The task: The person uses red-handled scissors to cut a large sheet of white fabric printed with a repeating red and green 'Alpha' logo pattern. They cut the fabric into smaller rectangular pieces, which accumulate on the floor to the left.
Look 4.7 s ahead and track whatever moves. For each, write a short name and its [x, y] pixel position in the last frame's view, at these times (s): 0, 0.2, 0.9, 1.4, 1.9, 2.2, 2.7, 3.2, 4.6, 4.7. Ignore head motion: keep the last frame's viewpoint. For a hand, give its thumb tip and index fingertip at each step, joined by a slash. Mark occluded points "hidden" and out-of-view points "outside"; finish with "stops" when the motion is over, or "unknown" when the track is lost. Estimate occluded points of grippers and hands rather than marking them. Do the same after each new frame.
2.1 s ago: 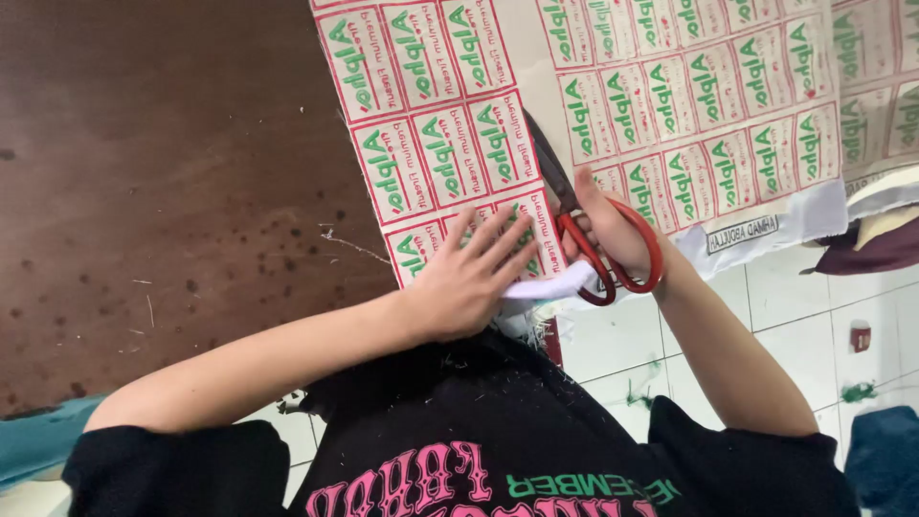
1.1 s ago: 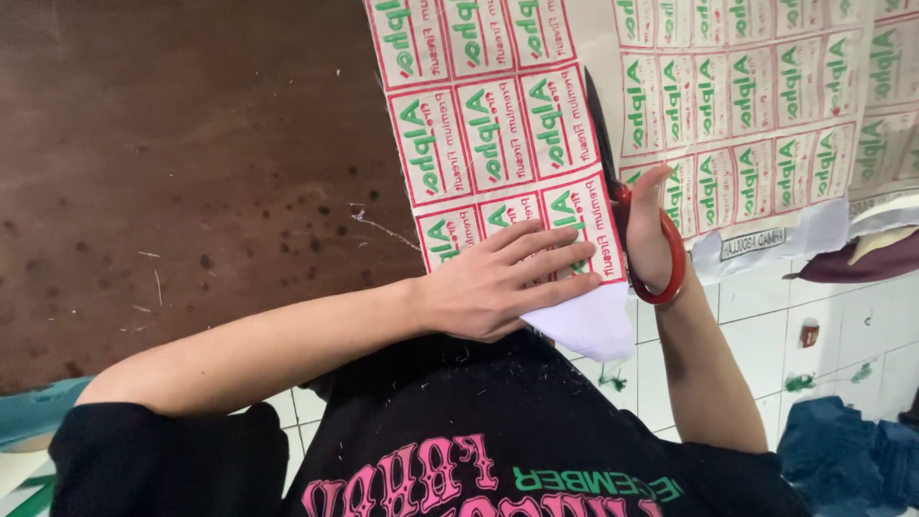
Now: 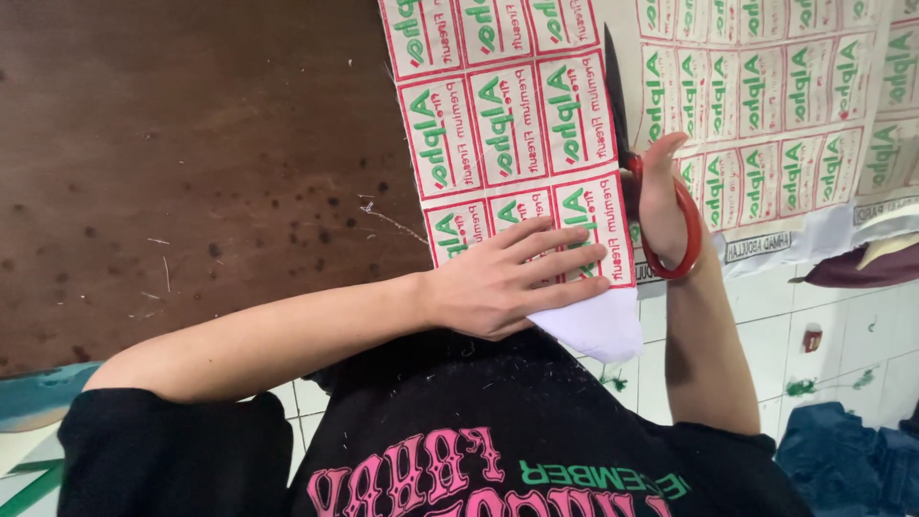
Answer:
red-handled scissors: [633, 169] [636, 173] [626, 177] [629, 174] [629, 173] [626, 174] [646, 164] [647, 158] [636, 126] [641, 119]
large logo-printed fabric sheet: [646, 83] [651, 78] [662, 69] [664, 52] [659, 62] [665, 56] [669, 57] [660, 60] stops
right hand: [676, 133]/[558, 182] [624, 144]/[585, 195] [639, 155]/[611, 230] [608, 162]/[602, 200] [608, 158]/[612, 193] [605, 155]/[589, 185] [680, 104]/[561, 175] [697, 97]/[560, 174] [689, 77]/[563, 130] [708, 73]/[580, 128]

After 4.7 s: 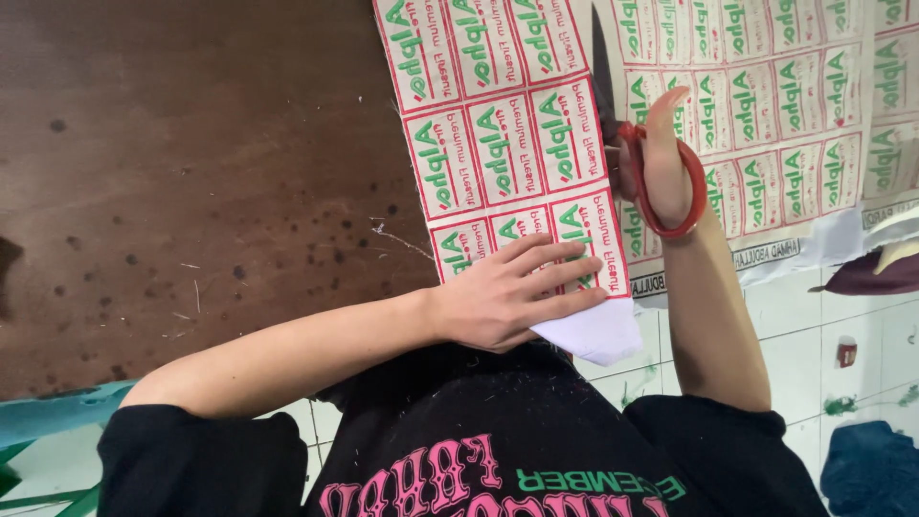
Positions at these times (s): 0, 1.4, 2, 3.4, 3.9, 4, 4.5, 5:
red-handled scissors: [625, 136] [628, 119] [618, 110] [611, 82] [606, 71] [606, 72] [608, 61] [614, 57]
large logo-printed fabric sheet: [635, 86] [636, 89] [635, 86] [629, 81] [628, 79] [629, 76] [632, 77] [637, 68]
right hand: [681, 92]/[570, 147] [685, 74]/[640, 168] [659, 62]/[550, 123] [662, 21]/[555, 102] [648, 12]/[548, 77] [644, 22]/[548, 84] outside/[622, 91] outside/[569, 87]

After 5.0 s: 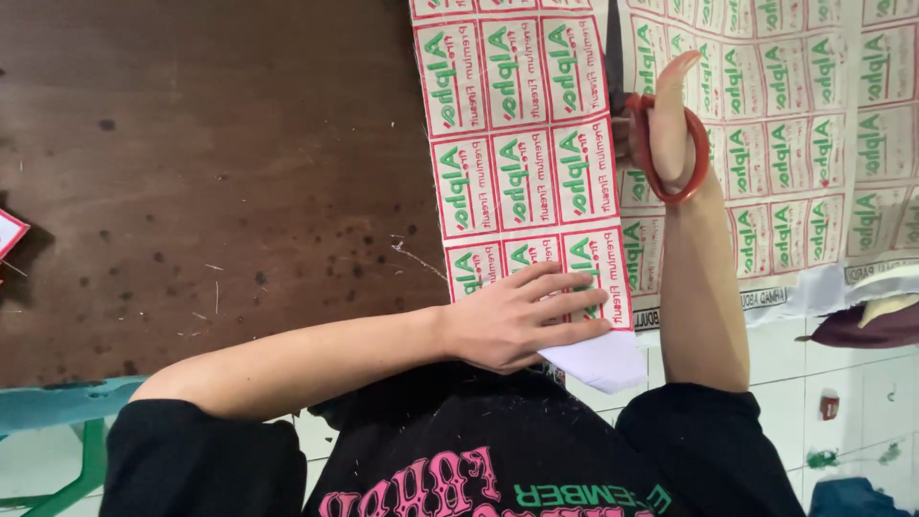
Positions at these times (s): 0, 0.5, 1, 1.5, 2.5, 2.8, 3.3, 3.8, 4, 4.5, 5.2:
red-handled scissors: [632, 106] [635, 141] [628, 170] [622, 171] [641, 153] [643, 154] [637, 155] [629, 153] [627, 152] [627, 150] [634, 155]
large logo-printed fabric sheet: [649, 118] [643, 98] [637, 74] [652, 84] [647, 83] [647, 87] [656, 84] [650, 85] [644, 88] [641, 87] [683, 98]
left hand: [558, 346]/[606, 325] [559, 374]/[613, 320] [551, 271]/[569, 242] [563, 273]/[573, 245] [565, 269]/[574, 239] [552, 274]/[573, 245] [549, 225]/[547, 155] [535, 255]/[547, 173] [588, 305]/[594, 211] [569, 299]/[595, 267] [620, 297]/[635, 266]
right hand: [700, 56]/[588, 129] [704, 76]/[615, 160] [667, 129]/[595, 190] [626, 146]/[588, 185] [688, 133]/[602, 174] [698, 120]/[613, 206] [675, 119]/[604, 180] [665, 126]/[594, 170] [661, 128]/[589, 167] [662, 128]/[592, 167] [677, 125]/[591, 176]

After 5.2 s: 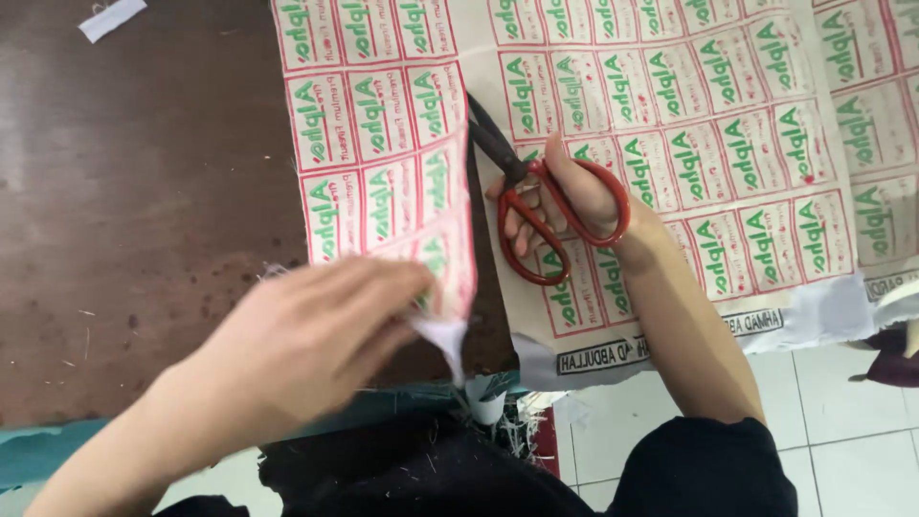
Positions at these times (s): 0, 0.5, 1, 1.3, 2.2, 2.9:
red-handled scissors: [523, 175] [522, 171] [525, 173] [533, 172] [534, 170] [585, 63]
large logo-printed fabric sheet: [546, 108] [527, 108] [527, 108] [530, 103] [536, 95] [573, 90]
left hand: [409, 329]/[425, 292] outside outside [456, 237]/[455, 168] outside outside
right hand: [555, 137]/[488, 203] [560, 130]/[493, 196] [554, 141]/[497, 196] [540, 151]/[502, 194] [545, 162]/[510, 191] [574, 63]/[560, 58]

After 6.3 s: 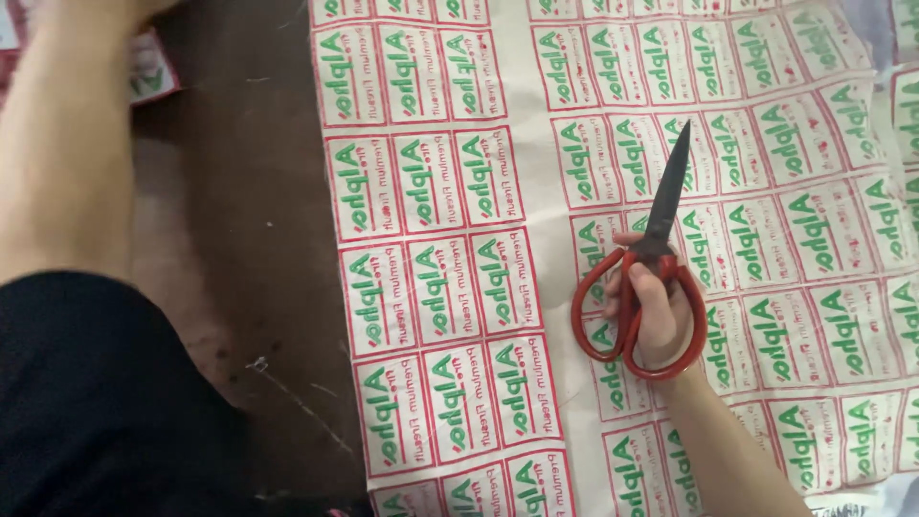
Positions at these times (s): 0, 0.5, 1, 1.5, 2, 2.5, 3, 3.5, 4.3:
red-handled scissors: [650, 256] [653, 259] [662, 266] [664, 269] [664, 270] [662, 272] [672, 277] [674, 279] [663, 269]
large logo-printed fabric sheet: [603, 208] [603, 208] [608, 212] [607, 210] [603, 215] [601, 215] [596, 241] [605, 241] [592, 220]
right hand: [633, 261]/[617, 237] [643, 268]/[620, 243] [650, 270]/[632, 245] [652, 273]/[639, 245] [650, 273]/[636, 244] [650, 274]/[636, 247] [658, 285]/[640, 255] [657, 282]/[639, 258] [641, 270]/[627, 239]

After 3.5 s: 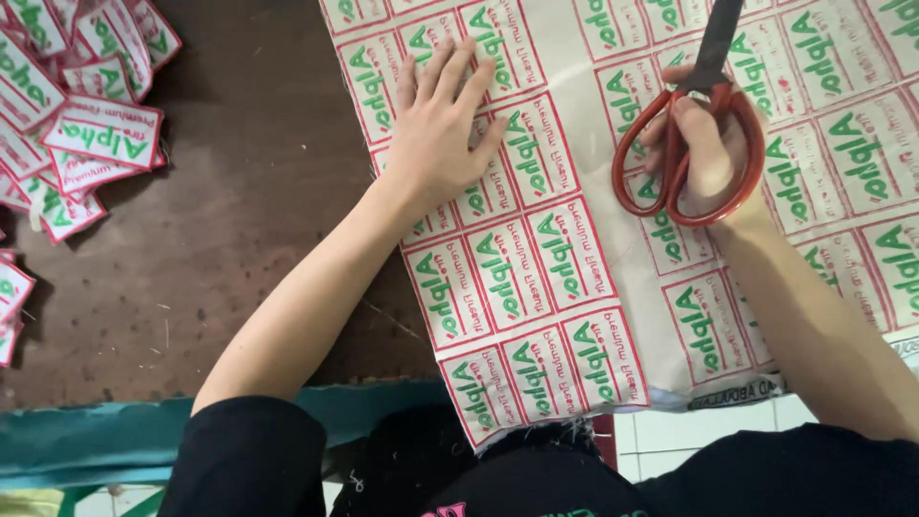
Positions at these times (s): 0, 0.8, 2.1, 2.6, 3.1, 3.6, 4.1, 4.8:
red-handled scissors: [702, 90] [693, 91] [674, 126] [604, 265] [583, 202] [559, 179] [572, 171] [560, 154]
large logo-printed fabric sheet: [632, 93] [608, 64] [629, 96] [634, 118] [638, 104] [631, 100] [631, 88] [612, 96]
left hand: [502, 118]/[491, 63] [484, 108]/[493, 86] [498, 221]/[508, 140] [511, 226]/[511, 178] [508, 178]/[504, 82] [512, 181]/[494, 78] [507, 181]/[496, 77] [498, 187]/[495, 79]
right hand: [682, 98]/[661, 81] [667, 97]/[651, 72] [649, 144]/[641, 120] [638, 238]/[589, 294] [603, 163]/[572, 228] [589, 139]/[551, 208] [611, 125]/[557, 205] [580, 109]/[543, 189]

